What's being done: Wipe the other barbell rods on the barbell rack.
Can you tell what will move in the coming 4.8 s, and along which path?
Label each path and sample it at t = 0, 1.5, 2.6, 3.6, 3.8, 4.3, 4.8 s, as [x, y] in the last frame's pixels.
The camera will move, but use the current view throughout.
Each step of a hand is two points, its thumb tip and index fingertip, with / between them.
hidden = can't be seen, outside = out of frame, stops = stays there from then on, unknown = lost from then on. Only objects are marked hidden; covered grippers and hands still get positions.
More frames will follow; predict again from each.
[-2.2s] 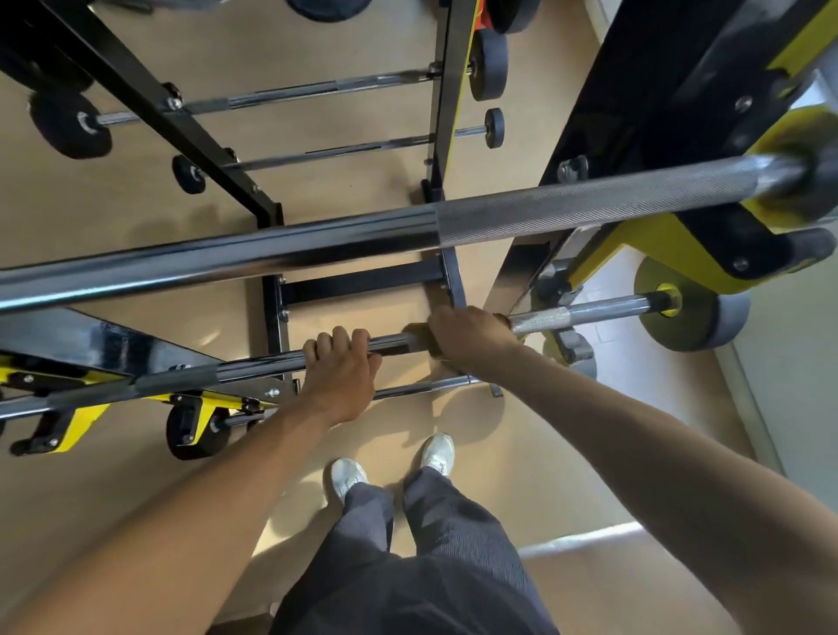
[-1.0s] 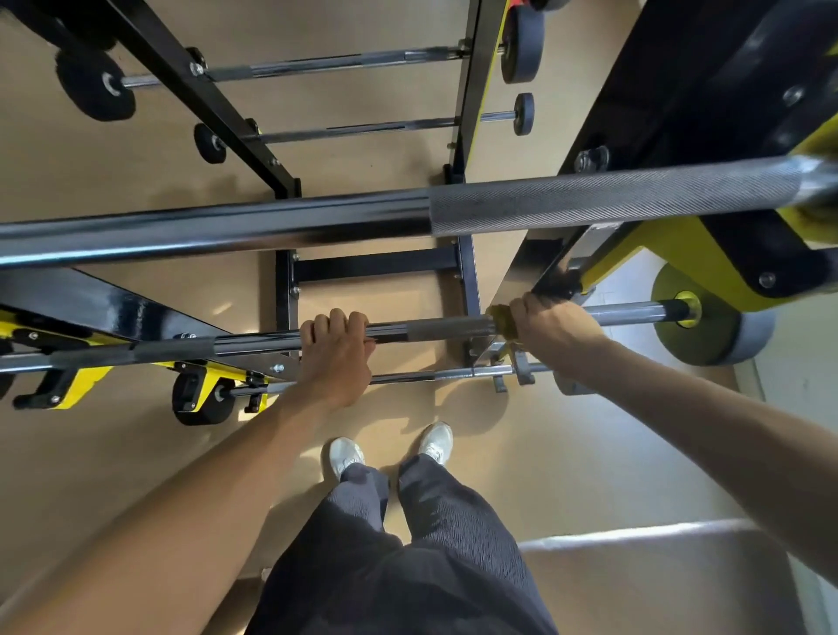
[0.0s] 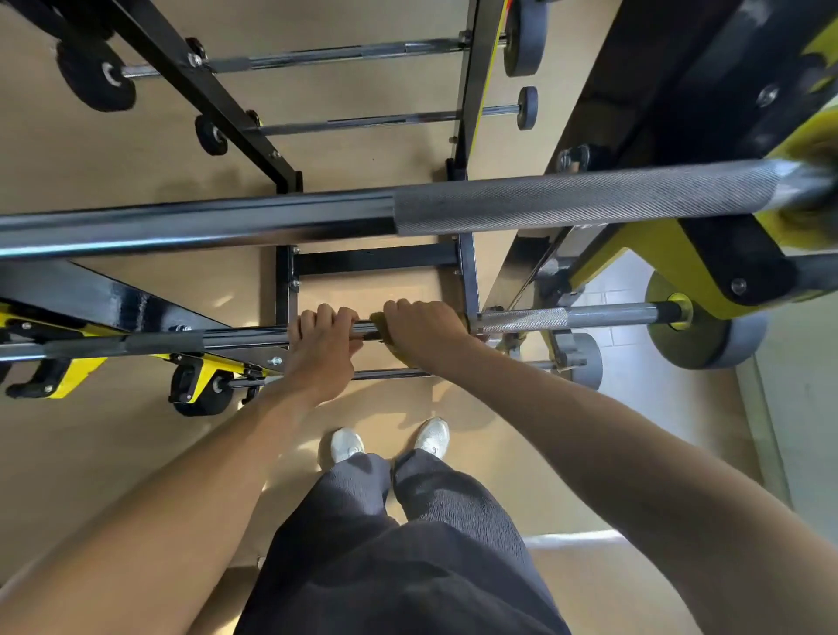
yellow rag: [385, 327] [390, 330] [161, 365] [65, 351] [152, 360] [70, 358] [164, 349]
left hand: [357, 335]/[354, 316] [356, 333]/[359, 315] [166, 401]/[160, 375] [31, 354]/[30, 345] [21, 352]/[28, 346] stops
right hand: [390, 336]/[394, 318] [389, 341]/[394, 312] [160, 367]/[157, 366] [90, 377]/[70, 331] [144, 359]/[164, 336] [76, 354]/[79, 334] [177, 362]/[165, 327]

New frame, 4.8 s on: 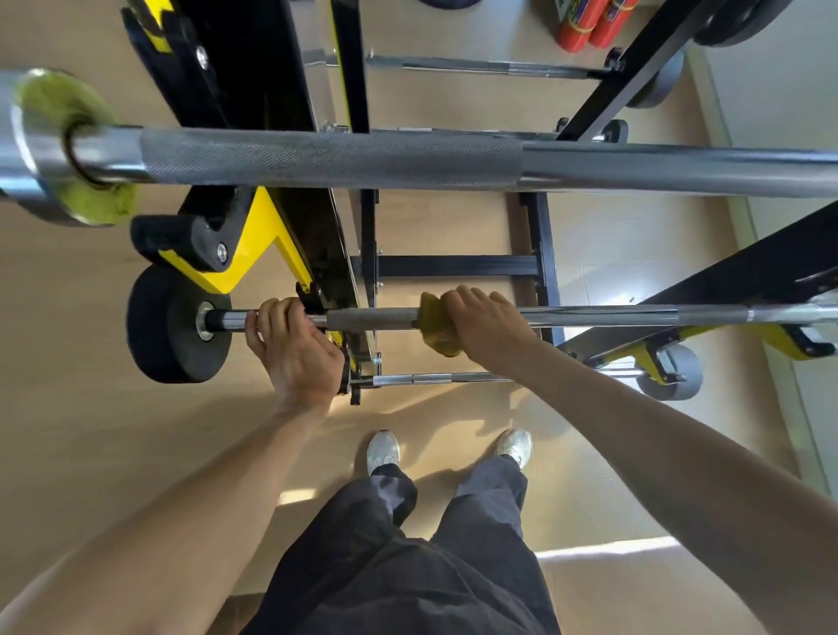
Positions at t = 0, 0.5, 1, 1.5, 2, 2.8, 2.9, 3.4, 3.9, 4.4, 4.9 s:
yellow rag: [439, 325] [326, 316] [418, 328] [411, 322] [324, 316] [402, 355] [385, 358] [393, 332] [503, 447] [450, 403] [411, 385]
left hand: [304, 323]/[303, 312] [313, 323]/[302, 312] [306, 325]/[302, 312] [305, 326]/[301, 311] [317, 322]/[303, 313] [307, 322]/[302, 311] [307, 323]/[300, 313] [326, 346]/[309, 319] [501, 435]/[487, 411] [433, 402]/[430, 393] [405, 398]/[401, 402]
right hand: [452, 339]/[442, 302] [336, 321]/[337, 308] [424, 333]/[420, 306] [427, 333]/[415, 301] [334, 318]/[338, 308] [356, 323]/[389, 323] [347, 312]/[380, 326] [379, 371]/[370, 359] [495, 432]/[487, 430] [464, 392]/[455, 391] [407, 393]/[412, 373]

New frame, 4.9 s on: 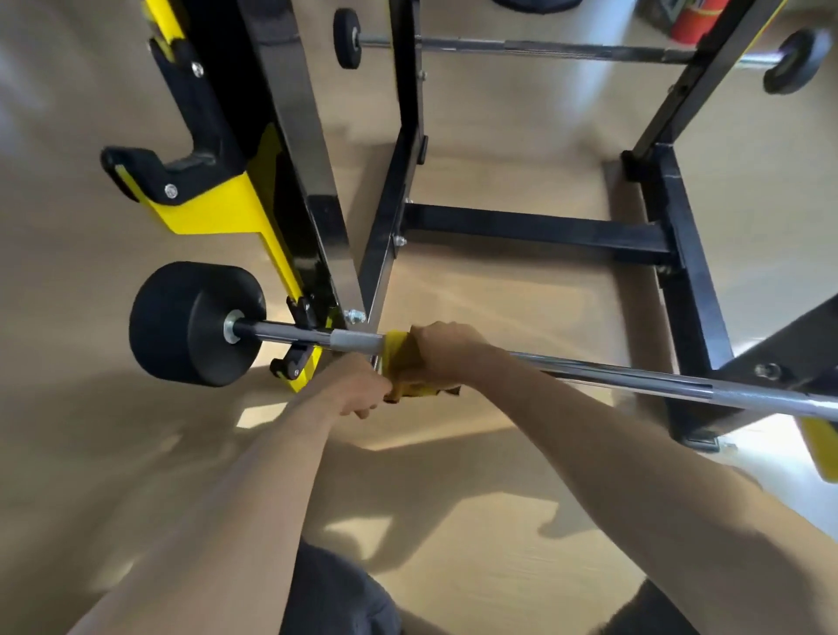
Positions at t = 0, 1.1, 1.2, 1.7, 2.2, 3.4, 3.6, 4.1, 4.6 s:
yellow rag: [409, 364] [342, 340] [342, 342] [437, 362] [374, 348] [381, 369] [350, 349] [348, 371] [447, 359]
left hand: [390, 385]/[381, 396] [307, 313]/[285, 323] [307, 312]/[287, 324] [310, 314]/[293, 329] [309, 311]/[293, 326] [309, 313]/[294, 324] [310, 313]/[300, 329] [310, 312]/[301, 329] [305, 312]/[294, 331]
right hand: [397, 377]/[417, 347] [349, 350]/[352, 328] [349, 349]/[350, 326] [426, 369]/[436, 356] [395, 355]/[390, 341] [354, 368]/[371, 348] [355, 359]/[365, 335] [318, 346]/[331, 340] [459, 367]/[457, 339]

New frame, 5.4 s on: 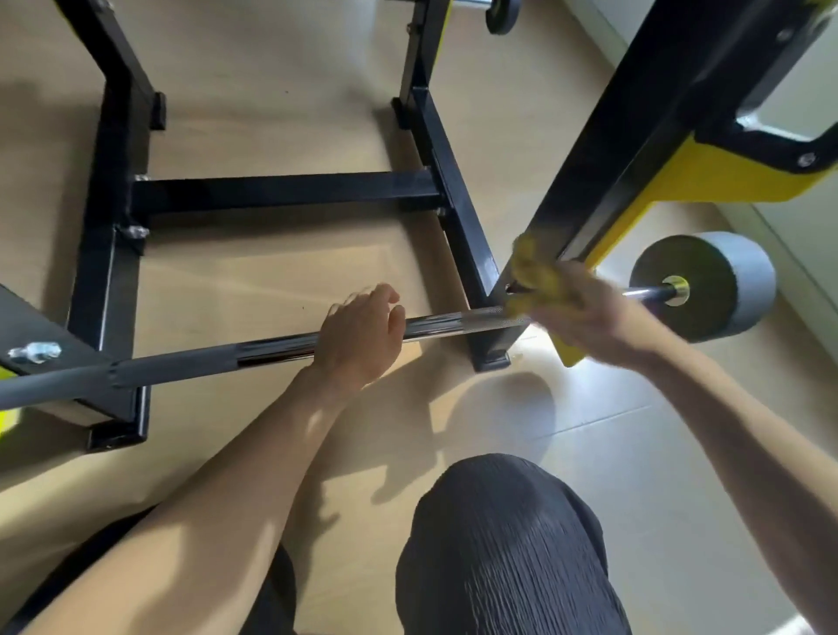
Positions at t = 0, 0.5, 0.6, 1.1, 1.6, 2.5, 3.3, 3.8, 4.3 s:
yellow rag: [537, 280] [460, 332] [481, 326] [422, 335] [473, 323] [482, 323] [446, 329] [509, 326] [471, 322]
left hand: [396, 301]/[394, 299] [394, 304]/[377, 336] [394, 303]/[374, 340] [392, 304]/[371, 345] [388, 305]/[371, 350] [383, 306]/[370, 349] [389, 303]/[372, 348] [392, 303]/[371, 337] [392, 304]/[369, 336]
right hand: [522, 314]/[527, 287] [452, 336]/[455, 317] [492, 342]/[484, 308] [429, 331]/[428, 326] [479, 325]/[477, 308] [491, 319]/[487, 310] [445, 336]/[445, 318] [513, 323]/[513, 305] [479, 333]/[474, 315]

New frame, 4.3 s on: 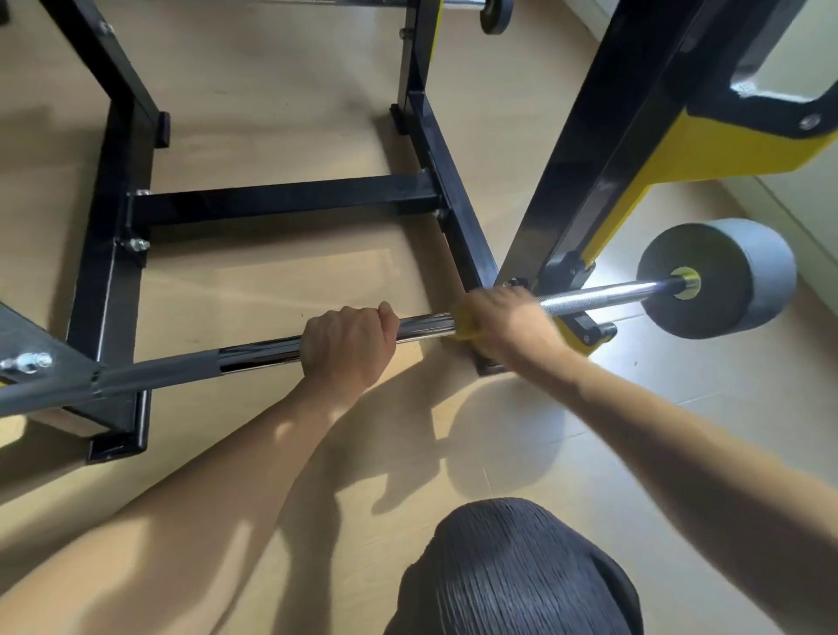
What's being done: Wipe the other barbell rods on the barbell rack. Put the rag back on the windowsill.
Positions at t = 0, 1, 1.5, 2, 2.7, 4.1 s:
yellow rag: [467, 321] [474, 395] hidden hidden hidden outside
left hand: [381, 303]/[360, 338] [464, 339]/[476, 292] unknown
right hand: [476, 332]/[470, 313] [459, 355]/[446, 345] unknown

